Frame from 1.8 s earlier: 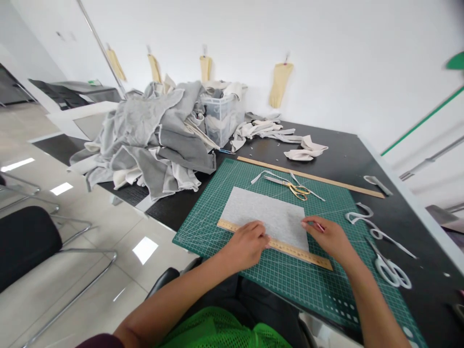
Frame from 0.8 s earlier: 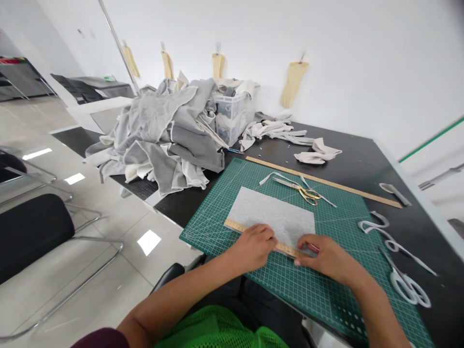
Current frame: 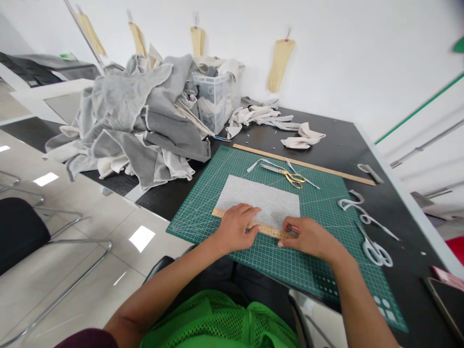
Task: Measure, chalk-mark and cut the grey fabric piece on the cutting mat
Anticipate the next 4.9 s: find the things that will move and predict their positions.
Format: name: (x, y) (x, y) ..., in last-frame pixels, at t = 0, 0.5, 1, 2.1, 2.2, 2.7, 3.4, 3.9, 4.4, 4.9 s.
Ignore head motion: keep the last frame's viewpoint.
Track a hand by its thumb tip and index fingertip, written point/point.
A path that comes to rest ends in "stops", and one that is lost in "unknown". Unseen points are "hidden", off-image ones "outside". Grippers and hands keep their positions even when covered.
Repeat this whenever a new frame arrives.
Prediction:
pink tailor's chalk: (294, 229) (296, 229) (277, 230) (269, 192) (267, 192) (268, 193) (252, 198) stops
left hand: (258, 225)/(262, 211) (257, 227)/(258, 227) stops
right hand: (280, 241)/(287, 235) (280, 236)/(286, 235) (273, 231)/(271, 228) (270, 191)/(265, 192) (268, 192)/(263, 194) (269, 194)/(263, 194) (253, 199)/(245, 200) (253, 199)/(247, 200) (253, 198)/(247, 198) (254, 197)/(247, 196)

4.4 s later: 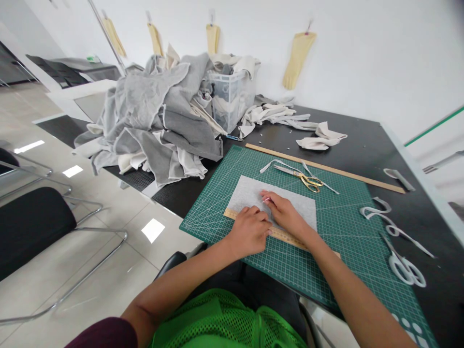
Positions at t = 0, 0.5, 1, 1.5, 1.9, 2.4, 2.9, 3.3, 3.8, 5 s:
pink tailor's chalk: (266, 200) (267, 200) (267, 199) (288, 188) (288, 193) (287, 193) (288, 193) (287, 193) (287, 192) (285, 213)
right hand: (267, 201)/(260, 200) (267, 200)/(260, 198) (267, 201)/(260, 199) (288, 188)/(284, 190) (286, 193)/(284, 196) (287, 193)/(284, 197) (286, 194)/(284, 197) (286, 194)/(284, 197) (285, 194)/(283, 197) (282, 217)/(282, 216)

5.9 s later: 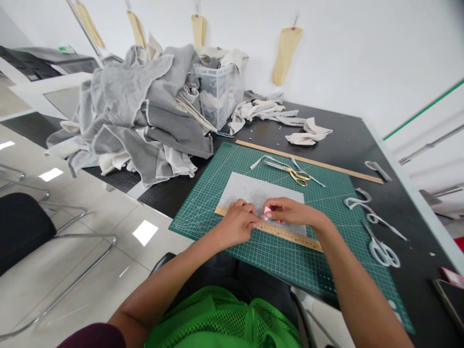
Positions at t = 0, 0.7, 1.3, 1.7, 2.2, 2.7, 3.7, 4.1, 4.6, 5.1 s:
pink tailor's chalk: (268, 211) (264, 214) (264, 214) (264, 214) (264, 213) (265, 212) (265, 212) (266, 212) (267, 208) (274, 193)
right hand: (266, 217)/(268, 220) (267, 218)/(265, 220) (266, 217)/(267, 221) (265, 216)/(267, 221) (265, 216)/(267, 221) (266, 215)/(267, 220) (267, 215)/(267, 221) (267, 215)/(268, 220) (268, 213)/(270, 217) (270, 193)/(272, 195)

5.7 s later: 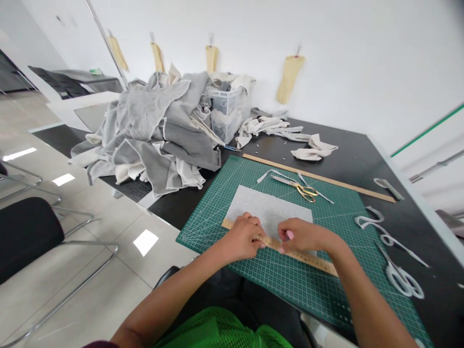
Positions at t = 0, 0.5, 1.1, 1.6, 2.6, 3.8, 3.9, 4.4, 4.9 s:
short wooden ruler: (274, 245) (275, 245) (276, 249) (275, 217) (280, 203) (279, 199) stops
pink tailor's chalk: (289, 234) (288, 238) (288, 241) (297, 217) (294, 209) (297, 208) (297, 208) (298, 206) (289, 197)
left hand: (265, 247)/(266, 242) (265, 248)/(267, 239) (268, 240)/(266, 243) (268, 211)/(268, 213) (272, 203)/(271, 201) (269, 197)/(269, 199) stops
right hand: (282, 249)/(287, 244) (285, 257)/(285, 246) (282, 257)/(287, 255) (283, 216)/(284, 220) (284, 204)/(284, 204) (287, 203)/(288, 201) (287, 203)/(288, 202) (286, 204)/(290, 202) (286, 198)/(283, 192)

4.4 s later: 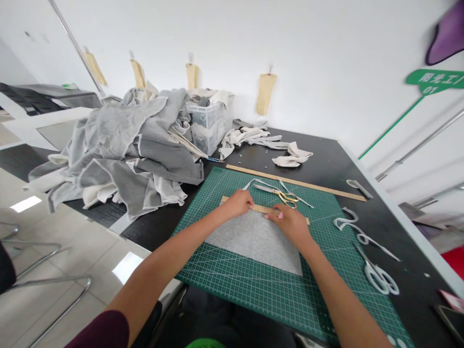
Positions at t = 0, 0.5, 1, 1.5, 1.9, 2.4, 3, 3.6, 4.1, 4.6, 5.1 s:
pink tailor's chalk: (280, 215) (270, 206) (265, 208) (267, 208) (266, 208) (266, 208) (218, 236) (265, 198) (261, 200) stops
right hand: (268, 214)/(273, 211) (268, 208)/(265, 202) (269, 210)/(261, 208) (269, 210)/(263, 208) (268, 210)/(263, 208) (265, 209)/(262, 207) (225, 235)/(212, 230) (265, 198)/(262, 201) (262, 201)/(259, 205) stops

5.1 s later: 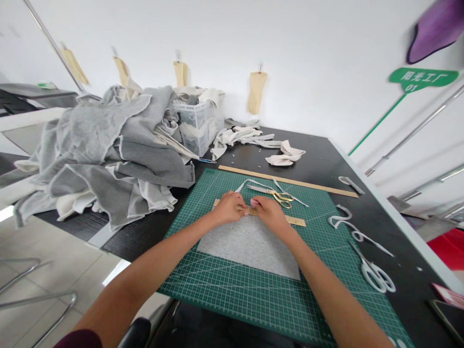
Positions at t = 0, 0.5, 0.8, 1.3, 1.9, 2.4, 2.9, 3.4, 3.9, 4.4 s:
short wooden ruler: (257, 213) (256, 212) (257, 212) (256, 212) (259, 212) (254, 202) (257, 227) (246, 245) (245, 250) (245, 251)
pink tailor's chalk: (254, 203) (254, 202) (255, 202) (255, 202) (281, 185) (288, 192) hidden hidden hidden (264, 217)
left hand: (246, 214)/(246, 210) (246, 214)/(246, 210) (246, 214)/(246, 210) (247, 214)/(247, 209) (247, 215)/(247, 209) (244, 199)/(243, 204) (258, 230)/(253, 229) (248, 224)/(255, 204) (245, 240)/(254, 207) (247, 243)/(253, 208)
right hand: (256, 204)/(252, 207) (256, 203)/(253, 207) (256, 202)/(253, 206) (256, 202)/(254, 206) (280, 182)/(277, 183) (286, 190)/(289, 201) (267, 197)/(271, 209) (247, 215)/(256, 226) (254, 223)/(263, 223) (252, 224)/(264, 224)

